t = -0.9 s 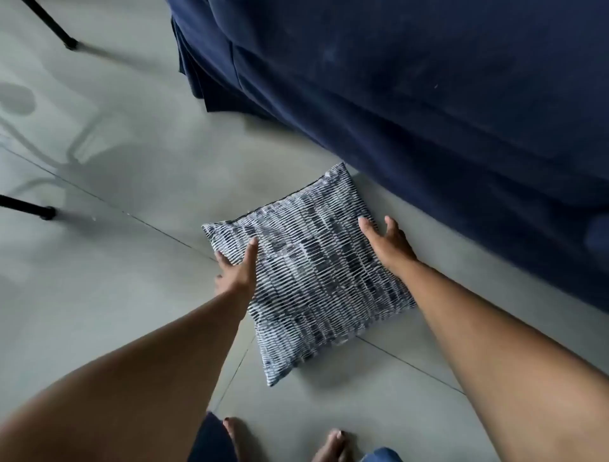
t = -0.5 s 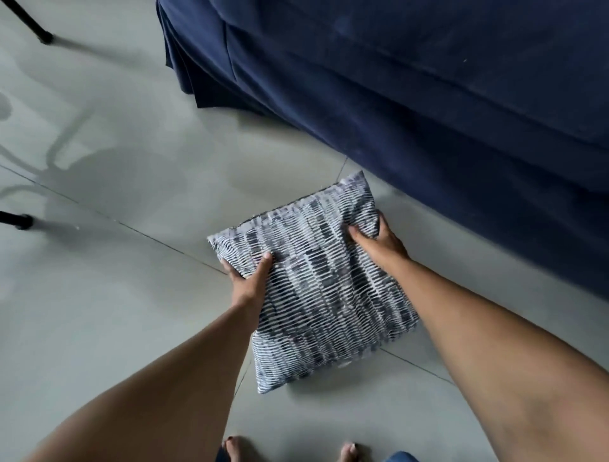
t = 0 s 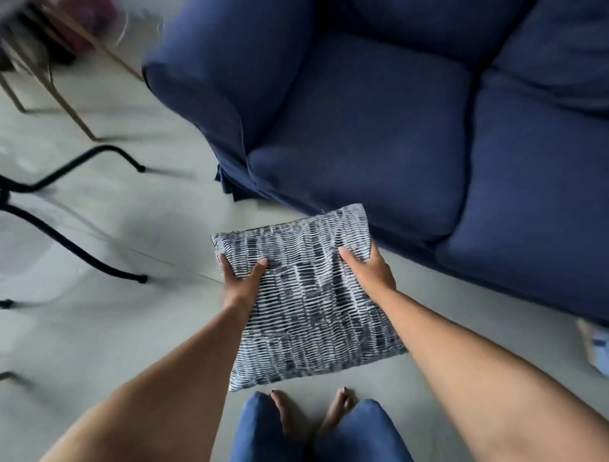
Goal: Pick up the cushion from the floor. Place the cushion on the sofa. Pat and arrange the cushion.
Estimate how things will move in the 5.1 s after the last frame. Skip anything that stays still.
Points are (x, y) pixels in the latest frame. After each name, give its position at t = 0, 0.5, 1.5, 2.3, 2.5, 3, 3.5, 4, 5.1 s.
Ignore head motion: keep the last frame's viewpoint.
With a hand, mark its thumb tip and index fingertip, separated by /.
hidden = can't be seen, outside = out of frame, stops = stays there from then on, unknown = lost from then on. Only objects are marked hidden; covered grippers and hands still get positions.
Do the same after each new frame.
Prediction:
black and white patterned cushion: (307, 296) (411, 235) outside outside outside outside outside outside outside
left hand: (266, 258)/(223, 252) (342, 89)/(239, 68) outside outside outside outside outside outside outside
right hand: (340, 246)/(360, 237) (545, 137)/(599, 133) outside outside outside outside outside outside outside

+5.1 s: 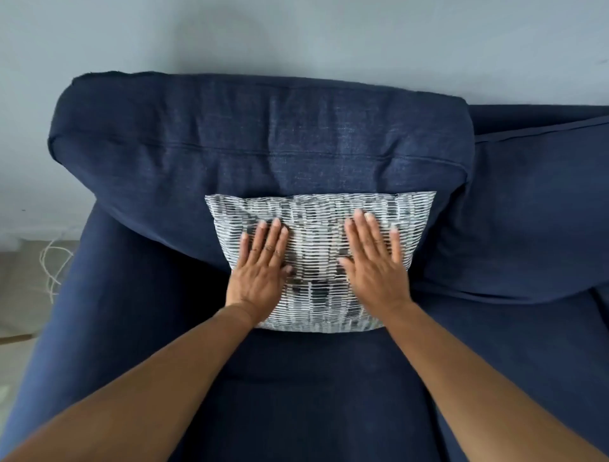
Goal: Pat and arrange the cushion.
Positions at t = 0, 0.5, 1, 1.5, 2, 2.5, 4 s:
left hand: (286, 263)/(279, 227) (300, 271)/(294, 240) (292, 293)/(284, 262) (286, 312)/(284, 277) (300, 267)/(289, 228) (296, 242)/(287, 201) (242, 207)/(242, 166)
right hand: (344, 256)/(356, 219) (324, 268)/(334, 236) (306, 293)/(317, 261) (317, 311)/(327, 275) (321, 268)/(333, 230) (322, 249)/(334, 208) (388, 216)/(400, 180)

